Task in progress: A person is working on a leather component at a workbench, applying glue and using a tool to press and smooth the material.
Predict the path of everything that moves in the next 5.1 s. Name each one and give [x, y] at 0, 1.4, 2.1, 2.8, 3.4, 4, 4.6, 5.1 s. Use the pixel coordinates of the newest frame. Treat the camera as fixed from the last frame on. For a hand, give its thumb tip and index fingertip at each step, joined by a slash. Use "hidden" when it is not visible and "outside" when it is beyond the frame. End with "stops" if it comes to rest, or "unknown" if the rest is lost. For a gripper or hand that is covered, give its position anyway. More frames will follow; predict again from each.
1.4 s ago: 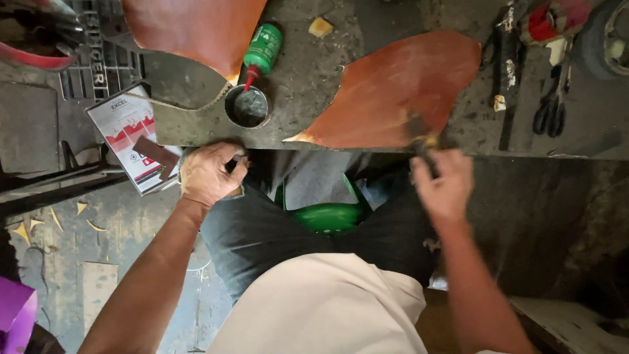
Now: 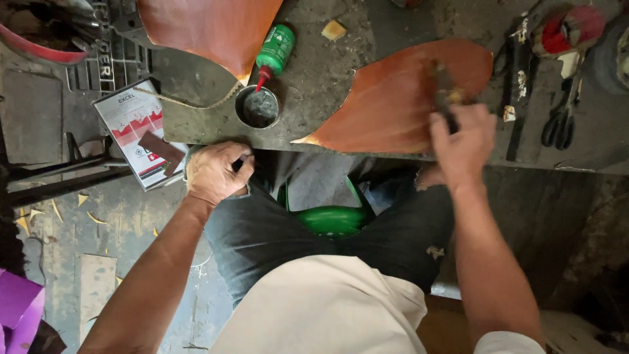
dark-handled sponge applicator: [444, 95] [430, 175] [383, 178] [324, 182] [343, 161] [349, 147] [438, 136] [386, 171]
right hand: [434, 115]/[450, 113] [423, 193]/[434, 192] [376, 198]/[386, 192] [324, 203]/[334, 195] [344, 186]/[353, 179] [351, 174]/[361, 167] [429, 156]/[442, 155] [382, 191]/[392, 184]

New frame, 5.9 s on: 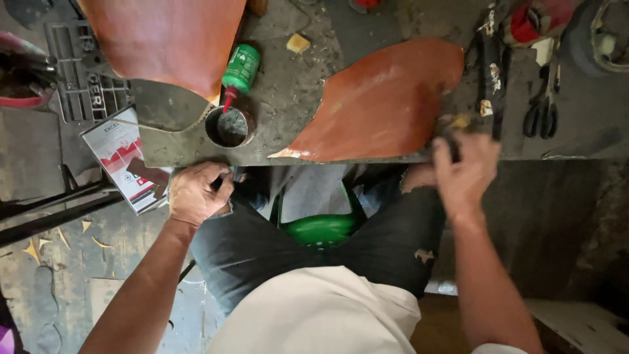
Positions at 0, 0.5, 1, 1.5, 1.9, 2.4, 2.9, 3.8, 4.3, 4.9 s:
dark-handled sponge applicator: [444, 124] [445, 128] [360, 147] [461, 81] [423, 78] [348, 118] [423, 80] [468, 91] [370, 175] [447, 131]
right hand: [439, 143]/[452, 141] [442, 147]/[457, 145] [361, 171]/[371, 163] [455, 100]/[470, 94] [417, 98]/[432, 96] [349, 144]/[361, 133] [417, 102]/[430, 101] [461, 111]/[477, 104] [373, 196]/[383, 188] [443, 151]/[458, 145]

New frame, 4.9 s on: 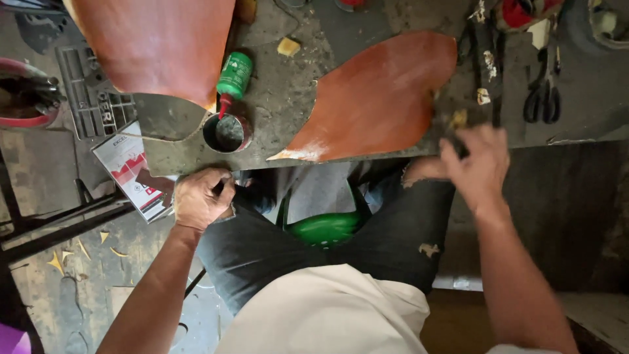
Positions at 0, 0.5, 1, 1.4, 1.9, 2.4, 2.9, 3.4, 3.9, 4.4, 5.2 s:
dark-handled sponge applicator: [446, 123] [443, 127] [437, 158] [333, 184] [407, 146] [364, 151] [317, 175] [338, 140] [385, 119] [344, 171] [371, 175]
right hand: [443, 144]/[458, 136] [438, 148]/[452, 141] [432, 178]/[446, 177] [334, 207]/[342, 199] [402, 166]/[414, 164] [363, 169]/[373, 167] [325, 197]/[331, 187] [343, 161]/[352, 153] [382, 140]/[394, 136] [349, 194]/[353, 186] [374, 196]/[382, 189]

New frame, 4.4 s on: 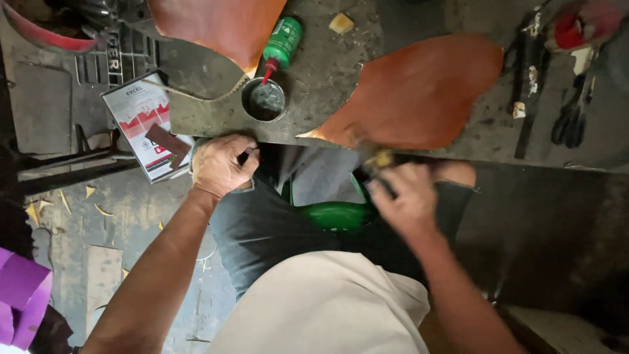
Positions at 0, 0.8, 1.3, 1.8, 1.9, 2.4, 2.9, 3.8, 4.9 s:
dark-handled sponge applicator: [371, 160] [396, 169] [403, 174] [461, 173] [437, 177] [442, 158] [360, 159] [491, 77] [366, 143]
left hand: [260, 151]/[254, 147] [257, 153]/[253, 147] [259, 152]/[252, 148] [259, 153]/[253, 147] [259, 153]/[253, 146] [259, 153]/[252, 147] [258, 152]/[252, 147] [256, 150]/[251, 149] [243, 188]/[195, 163]
right hand: [373, 184]/[379, 176] [395, 190]/[404, 184] [399, 192]/[410, 189] [448, 191]/[462, 193] [428, 194]/[440, 195] [428, 173]/[442, 174] [356, 182]/[368, 174] [476, 97]/[493, 98] [363, 164]/[372, 161]

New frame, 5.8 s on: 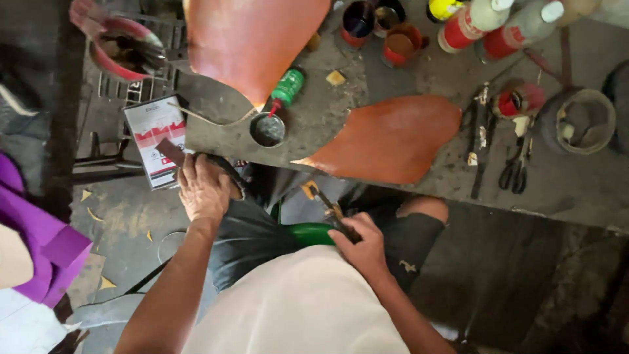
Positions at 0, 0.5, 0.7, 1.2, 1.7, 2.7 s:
dark-handled sponge applicator: [332, 211] [422, 209] [417, 208] [459, 126] [431, 42] [435, 55]
left hand: [223, 175]/[202, 155] [234, 168]/[187, 152] [230, 167]/[187, 156] [228, 163]/[194, 160] [228, 160]/[191, 159] [230, 157]/[190, 156]
right hand: [330, 231]/[340, 222] [415, 228]/[414, 227] [414, 224]/[410, 228] [447, 148]/[455, 152] [434, 54]/[440, 30] [440, 56]/[441, 64]

